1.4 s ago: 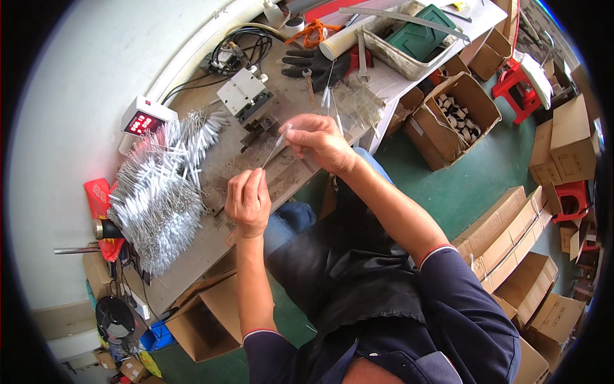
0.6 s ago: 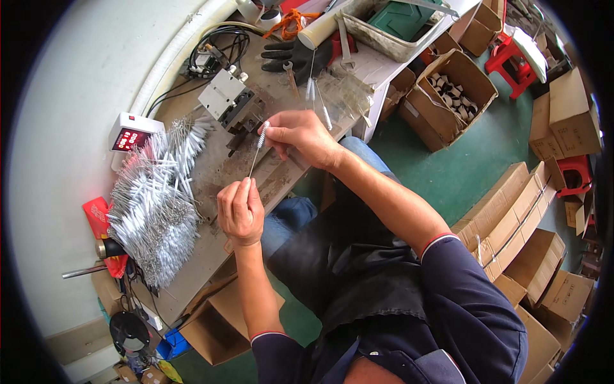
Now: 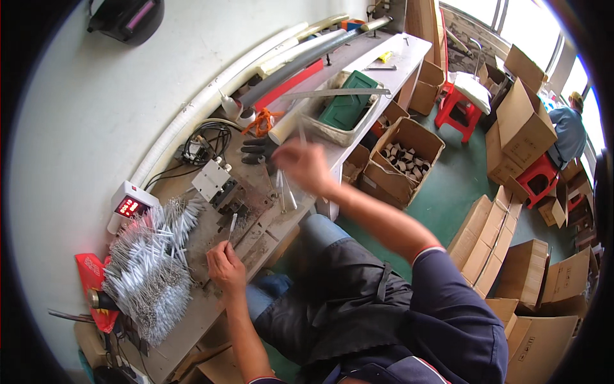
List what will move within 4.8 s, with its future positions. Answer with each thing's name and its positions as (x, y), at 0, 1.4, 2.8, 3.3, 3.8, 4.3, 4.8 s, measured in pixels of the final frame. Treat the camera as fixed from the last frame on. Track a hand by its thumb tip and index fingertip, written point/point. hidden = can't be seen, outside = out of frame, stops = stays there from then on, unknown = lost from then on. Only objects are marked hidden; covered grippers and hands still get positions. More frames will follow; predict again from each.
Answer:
steel ruler: (338, 92) (287, 255) (288, 269) (291, 270) (291, 271) (295, 272) (305, 271)
small white-bristled wire brush: (232, 228) (260, 247) (269, 263) (271, 267) (269, 269) (274, 271) (278, 271)
left hand: (228, 244)/(226, 242) (276, 256)/(273, 254) (260, 262)/(247, 254) (262, 264)/(251, 255) (260, 266)/(249, 258) (261, 266)/(251, 259) (263, 263)/(254, 257)
right hand: (281, 158)/(279, 151) (301, 262)/(294, 257) (298, 275)/(300, 274) (303, 279)/(303, 276) (303, 282)/(304, 276) (308, 284)/(303, 280) (318, 285)/(304, 280)

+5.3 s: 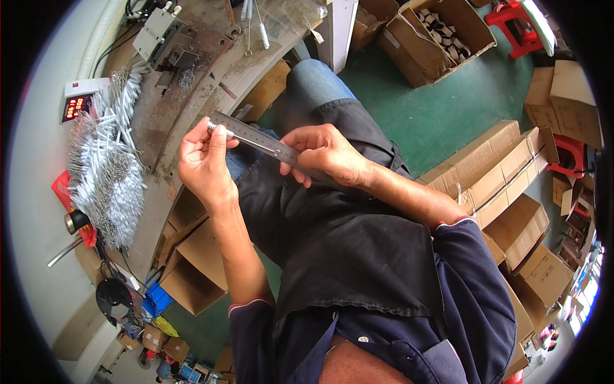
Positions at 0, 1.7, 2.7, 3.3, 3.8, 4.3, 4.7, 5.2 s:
steel ruler: (277, 150) (281, 147) (277, 143) (272, 141) (299, 125) (367, 112) (360, 111) (362, 107)
small white-bristled wire brush: (241, 138) (244, 136) (247, 137) (239, 135) (239, 143) (235, 3) (223, 20) (205, 50)
small bunch of white-bristled wire brushes: (252, 16) (252, 16) (252, 16) (252, 16) (252, 16) (252, 16) (235, 34) (210, 63)
left hand: (219, 127)/(208, 119) (223, 124)/(212, 116) (227, 124)/(214, 115) (219, 125)/(205, 112) (211, 137)/(202, 126) (240, 0)/outside (246, 9)/outside (202, 47)/(208, 40)
right hand: (304, 164)/(278, 154) (303, 162)/(281, 153) (286, 155)/(283, 155) (280, 154)/(285, 156) (311, 150)/(314, 150) (368, 135)/(366, 131) (364, 128)/(358, 123) (364, 126)/(361, 122)

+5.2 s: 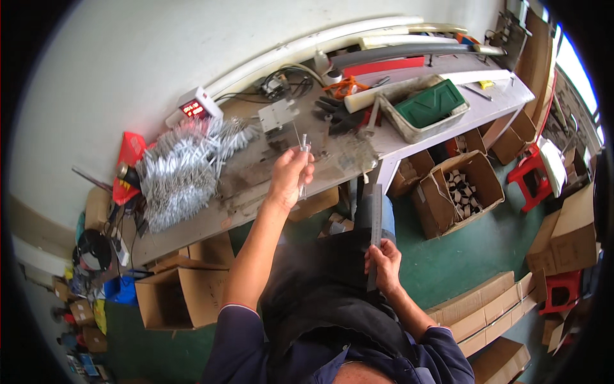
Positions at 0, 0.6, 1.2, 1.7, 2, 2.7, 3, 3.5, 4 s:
steel ruler: (376, 233) (314, 196) (336, 204) (299, 230) (292, 234) (312, 229) (317, 224) (314, 226) (357, 186)
small bunch of white-bristled wire brushes: (303, 163) (294, 206) (281, 204) (277, 199) (259, 216) (285, 217) (282, 218) (292, 214) (278, 201)
left hand: (304, 151)/(308, 149) (295, 215)/(299, 212) (283, 208)/(293, 205) (280, 204)/(290, 209) (262, 217)/(270, 210) (277, 210)/(285, 201) (268, 210)/(277, 205) (295, 215)/(297, 210) (280, 206)/(285, 203)
right hand: (372, 246)/(371, 244) (304, 208)/(303, 211) (331, 214)/(330, 216) (300, 248)/(302, 246) (290, 249)/(291, 248) (306, 242)/(308, 243) (308, 236)/(310, 238) (304, 237)/(307, 240) (357, 205)/(355, 202)

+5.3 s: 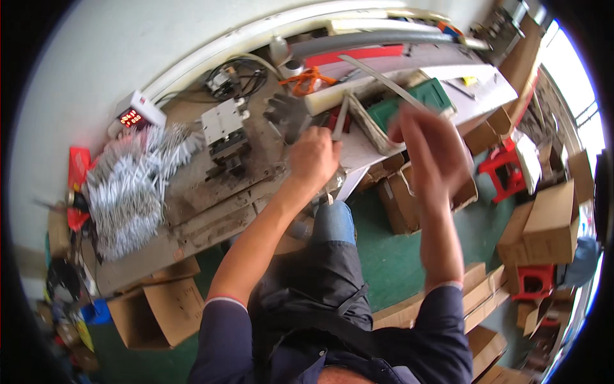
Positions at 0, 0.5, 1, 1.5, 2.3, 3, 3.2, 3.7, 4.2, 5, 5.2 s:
large silver open-end wrench: (342, 118) (337, 122) (298, 201) (277, 188) (242, 113) (245, 119) (238, 130) (235, 134) (231, 120) stops
left hand: (340, 144)/(328, 135) (340, 145)/(336, 147) (295, 233)/(296, 227) (276, 218)/(277, 215) (202, 133)/(201, 132) (200, 134)/(197, 128) (207, 133)/(205, 123) (221, 142)/(221, 136) (219, 140)/(218, 138) (214, 137)/(212, 133) (217, 137)/(214, 134)
right hand: (404, 124)/(402, 113) outside (338, 254)/(338, 241) (275, 186)/(274, 186) (239, 114)/(238, 117) (237, 110)/(237, 116) (236, 137)/(239, 132) (236, 135)/(237, 127) (228, 110)/(227, 114) (222, 119)/(226, 120) (217, 119)/(225, 120)

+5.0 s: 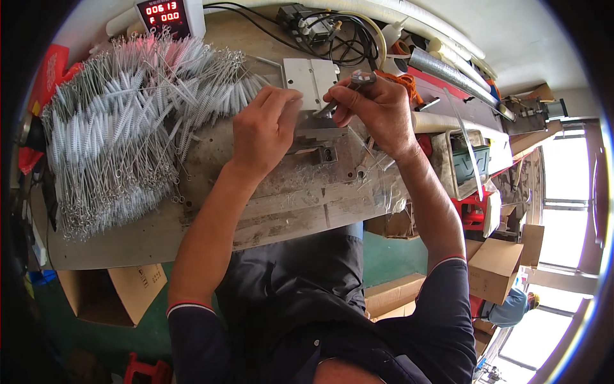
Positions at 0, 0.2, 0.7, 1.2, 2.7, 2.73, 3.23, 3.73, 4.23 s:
large silver open-end wrench: (338, 98) (336, 100) (341, 102) (340, 104) (333, 108) (333, 108) (331, 109) (336, 107) (327, 107)
left hand: (298, 102)/(298, 95) (299, 104)/(298, 98) (308, 118)/(302, 102) (309, 122)/(308, 110) (305, 120)/(315, 106) stops
right hand: (336, 92)/(333, 93) (331, 89)/(332, 92) (339, 85)/(337, 84) (344, 92)/(335, 87) (349, 84)/(343, 110) (349, 84)/(343, 110) (352, 80)/(367, 113) (351, 67)/(360, 113) (359, 80)/(340, 114)

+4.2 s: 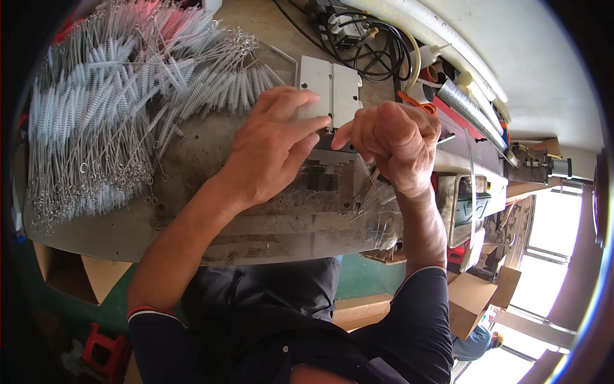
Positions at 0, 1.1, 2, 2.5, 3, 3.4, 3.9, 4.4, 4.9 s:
large silver open-end wrench: (345, 133) (343, 138) (357, 133) (347, 134) (351, 132) (359, 128) (349, 133) (371, 129) (360, 124)
left hand: (311, 135)/(328, 119) (312, 135)/(324, 120) (312, 135)/(323, 119) (311, 132)/(321, 120) (311, 130)/(324, 119) (312, 131)/(325, 118) (311, 131)/(324, 118) (313, 129)/(325, 120) (314, 124)/(321, 103)
right hand: (395, 113)/(358, 143) (382, 95)/(365, 140) (423, 87)/(412, 138) (387, 73)/(383, 131) (398, 59)/(391, 123) (433, 63)/(412, 125) (404, 63)/(391, 128) (378, 88)/(375, 123) (365, 99)/(383, 110)

